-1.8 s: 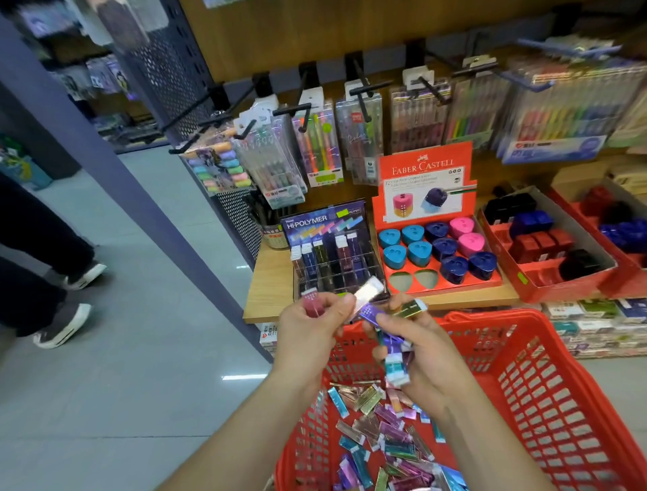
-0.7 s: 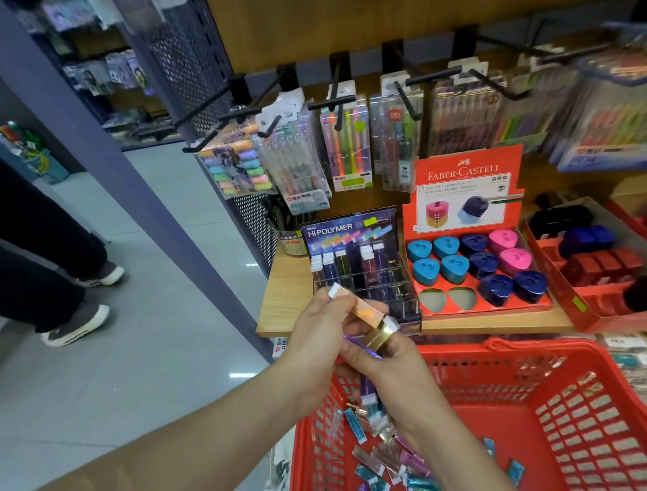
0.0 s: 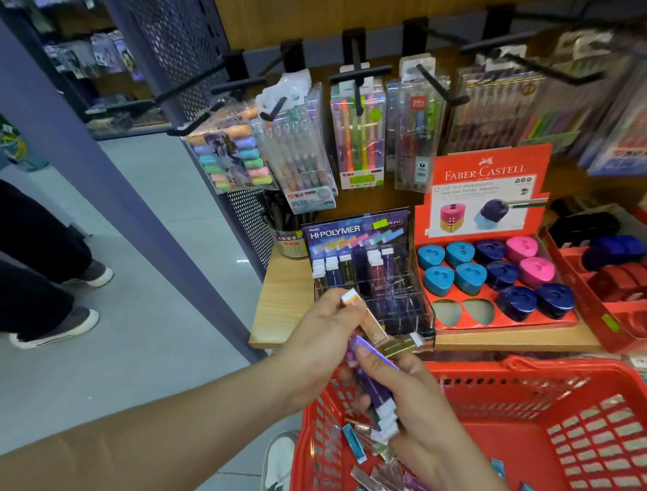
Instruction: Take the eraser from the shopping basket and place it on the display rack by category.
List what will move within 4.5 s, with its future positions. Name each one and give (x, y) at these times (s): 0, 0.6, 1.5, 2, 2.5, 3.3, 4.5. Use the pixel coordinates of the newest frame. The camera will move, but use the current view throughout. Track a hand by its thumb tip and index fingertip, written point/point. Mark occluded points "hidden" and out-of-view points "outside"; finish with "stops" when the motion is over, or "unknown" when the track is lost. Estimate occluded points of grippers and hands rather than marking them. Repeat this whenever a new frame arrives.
copper lead refill case: (366, 318) (317, 279) (321, 281) stops
pink lead refill case: hidden (367, 349) (375, 342) (379, 350) (378, 258) hidden (380, 275)
purple lead refill case: (372, 354) (401, 361) (414, 357) (431, 325) (434, 358) (450, 350) (394, 261)
gold lead refill case: (400, 345) (431, 348) (446, 344) (471, 331) (490, 348) (514, 338) (521, 329)
purple lead refill case: (376, 392) (408, 397) (424, 398) (432, 371) (461, 401) (479, 399) (489, 387)
left hand: (362, 304)/(366, 313) (316, 269)/(322, 258) (377, 302)/(370, 311) (368, 365)/(407, 323) (376, 250)/(375, 247) (410, 272)/(411, 276) (397, 243)/(396, 234)
right hand: (350, 354)/(345, 358) (383, 362)/(385, 363) (393, 355)/(397, 356) (415, 319)/(398, 327) (436, 346)/(415, 350) (455, 331)/(433, 331) (478, 322)/(452, 317)

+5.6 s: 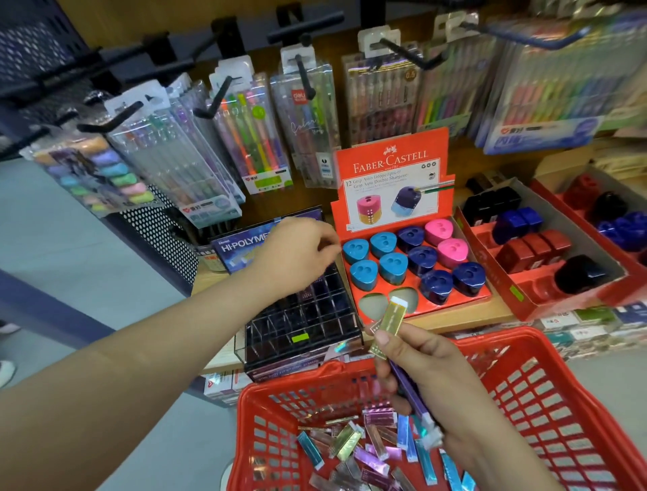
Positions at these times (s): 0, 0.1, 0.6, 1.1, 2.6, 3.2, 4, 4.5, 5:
gold lead refill case: (389, 325) (385, 326) (283, 276) (256, 269) (269, 278) stops
copper lead refill case: hidden hidden (377, 330) hidden (329, 363) (232, 274) (233, 299) (242, 308) hidden
purple lead refill case: (410, 393) (411, 392) (394, 378) hidden (359, 393) (344, 356) (321, 350) (299, 349) (302, 344)
teal lead refill case: hidden hidden (402, 419) hidden (377, 418) (359, 373) (348, 375) (329, 385) (336, 379)
pink lead refill case: hidden hidden hidden hidden hidden hidden (350, 421) (331, 432) hidden
left hand: (337, 243)/(336, 243) (375, 259)/(378, 266) (269, 258)/(272, 243) (251, 256)/(248, 252) (328, 326)/(338, 315) (221, 259)/(223, 257) (230, 283)/(229, 281) (242, 296)/(235, 291) (300, 324)/(302, 324)
right hand: (372, 339)/(364, 349) (368, 338)/(363, 350) (375, 330)/(349, 328) unknown

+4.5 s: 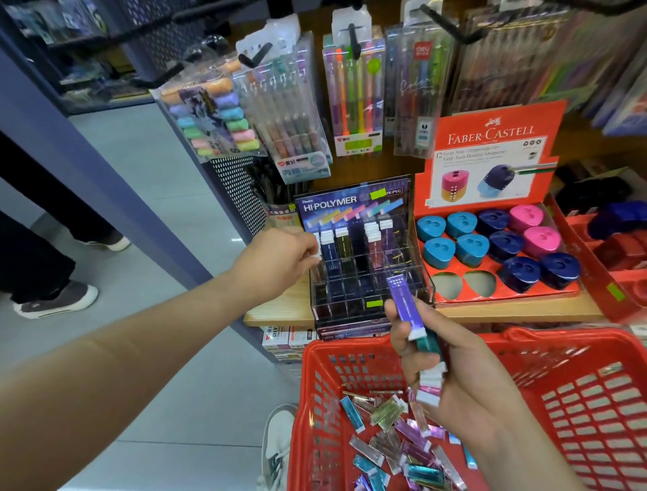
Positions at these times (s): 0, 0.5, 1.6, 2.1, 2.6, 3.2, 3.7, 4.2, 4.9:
purple lead refill case: (406, 306) (401, 304) (396, 222) (394, 229) (392, 236) stops
teal lead refill case: (429, 346) (431, 342) (464, 309) (470, 293) (450, 285) (331, 228) (338, 241) (404, 220) (389, 209)
blue lead refill case: hidden hidden (469, 327) (498, 325) (490, 315) (446, 301) (440, 304) (464, 311) (483, 309)
copper lead refill case: hidden hidden hidden hidden hidden (454, 328) (473, 330) (491, 332) (506, 344)
pink lead refill case: (430, 390) hidden (479, 354) (498, 373) (492, 370) (461, 352) (467, 379) (499, 381) (513, 380)
left hand: (320, 255)/(312, 250) (392, 286)/(391, 287) (393, 207)/(391, 209) (390, 220)/(387, 221) (459, 283)/(456, 272) (315, 222)/(322, 214) (332, 234)/(344, 224) (408, 199)/(406, 194) (384, 185)/(389, 185)
right hand: (430, 319)/(381, 294) (408, 309)/(394, 300) (462, 300)/(450, 267) (480, 295)/(459, 285) (451, 288)/(453, 286) (439, 303)/(429, 266) (436, 311)/(424, 286) (461, 323)/(449, 285) (477, 303)/(463, 303)

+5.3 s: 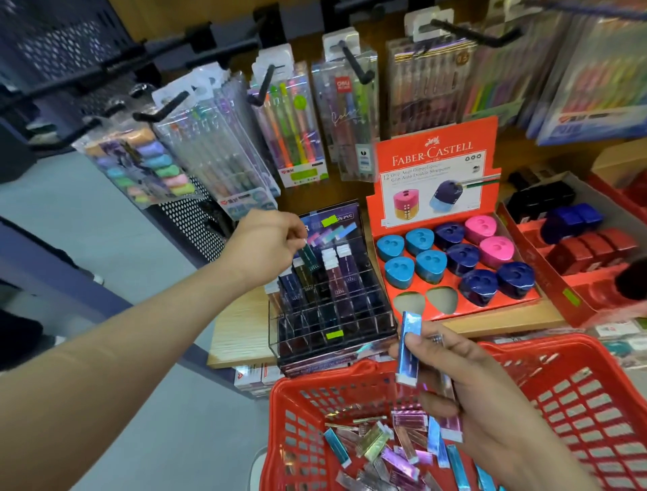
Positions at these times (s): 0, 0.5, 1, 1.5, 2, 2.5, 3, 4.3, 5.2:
teal lead refill case: (308, 257) (318, 273) (317, 272) (315, 271) (315, 271) (315, 271) (315, 271) (315, 271) hidden
blue lead refill case: (409, 347) (390, 350) (361, 324) (285, 272) (285, 281) hidden hidden (285, 290) hidden
copper lead refill case: (443, 370) (424, 351) (405, 352) (388, 352) (391, 343) (377, 337) (334, 295) (266, 294) hidden
pink lead refill case: (451, 418) (434, 416) (407, 413) (406, 401) (418, 408) (405, 399) (385, 387) (364, 364) (343, 329)
left hand: (302, 237)/(301, 236) (315, 254)/(316, 255) (341, 325)/(343, 320) (269, 264)/(273, 252) (279, 262)/(283, 253) (319, 284)/(319, 292) (311, 292)/(313, 283) (262, 279)/(262, 280) (326, 307)/(330, 308)
right hand: (403, 344)/(401, 352) (389, 349)/(378, 315) (368, 337)/(376, 337) (378, 349)/(363, 319) (379, 338)/(361, 338) (367, 338)/(378, 342) (377, 362)/(384, 310) (361, 357)/(354, 333) (356, 351)/(353, 342)

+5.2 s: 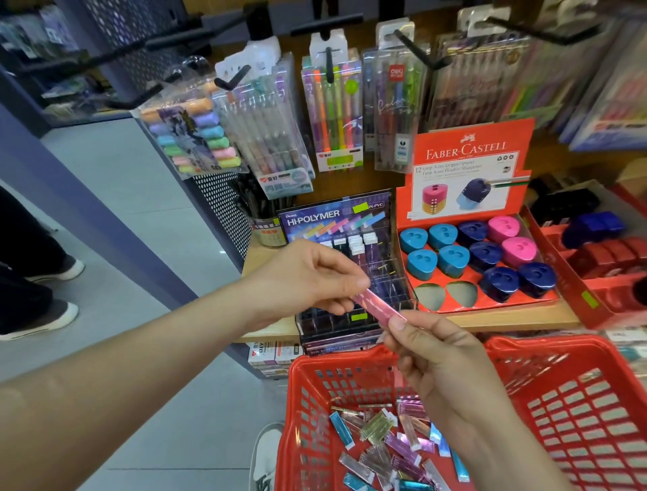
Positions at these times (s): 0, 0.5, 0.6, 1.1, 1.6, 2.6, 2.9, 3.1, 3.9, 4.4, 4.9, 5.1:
pink lead refill case: (378, 307) (356, 246) (357, 251) (361, 263) hidden hidden hidden hidden hidden hidden hidden hidden
gold lead refill case: hidden hidden hidden hidden hidden hidden hidden hidden (486, 462) outside outside outside
teal lead refill case: hidden hidden hidden hidden hidden hidden hidden (388, 484) (441, 438) (477, 483) (530, 479) (553, 486)
bunch of pink and brown refill cases: hidden hidden hidden hidden hidden hidden hidden hidden (495, 479) outside outside outside
left hand: (363, 285)/(364, 287) (349, 228)/(353, 222) (353, 230)/(357, 222) (361, 248)/(365, 245) (379, 246)/(385, 241) outside outside (418, 482)/(410, 478) (476, 438)/(481, 450) (545, 481)/outside (605, 462)/(593, 481) (591, 443)/(630, 482)
right hand: (392, 327)/(388, 320) (428, 314)/(427, 288) (422, 317)/(423, 284) (408, 325)/(404, 285) (481, 360)/(463, 347) outside/(449, 455) outside/(430, 487) outside (474, 427)/(477, 441) (549, 430)/(546, 412) (571, 435)/(497, 412) (566, 452)/(504, 409)

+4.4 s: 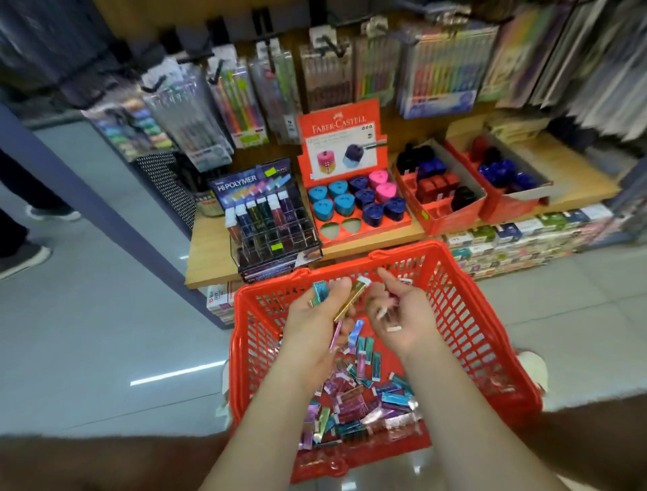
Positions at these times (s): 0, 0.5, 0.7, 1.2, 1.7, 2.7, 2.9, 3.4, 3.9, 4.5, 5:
gold lead refill case: (351, 300) (351, 278) (355, 271) (339, 253) (307, 247) (248, 204) (250, 207) (255, 215) hidden hidden hidden
teal lead refill case: (320, 293) (330, 271) (330, 263) (343, 294) (315, 263) (305, 232) (304, 230) (302, 231) (299, 228) (254, 195) (260, 203)
bunch of pink and brown refill cases: (388, 315) (365, 300) (364, 305) (360, 322) (349, 309) (332, 259) (330, 257) (327, 254) (323, 242) (324, 250) (325, 251)
left hand: (351, 283)/(352, 296) (354, 252)/(360, 268) (345, 243)/(357, 252) (339, 233)/(344, 248) (303, 238)/(300, 235) (243, 188)/(246, 187) (245, 188)/(248, 189) (254, 198)/(253, 197) (285, 235)/(285, 232) (243, 185)/(244, 186) (254, 191)/(255, 194)
right hand: (381, 280)/(378, 271) (359, 257)/(337, 264) (354, 263)/(334, 256) (351, 257)/(322, 267) (317, 285)/(302, 255) (309, 238)/(307, 230) (306, 239)/(303, 232) (306, 240)/(304, 232) (300, 217)/(304, 215) (311, 228)/(312, 213) (307, 229)/(315, 219)

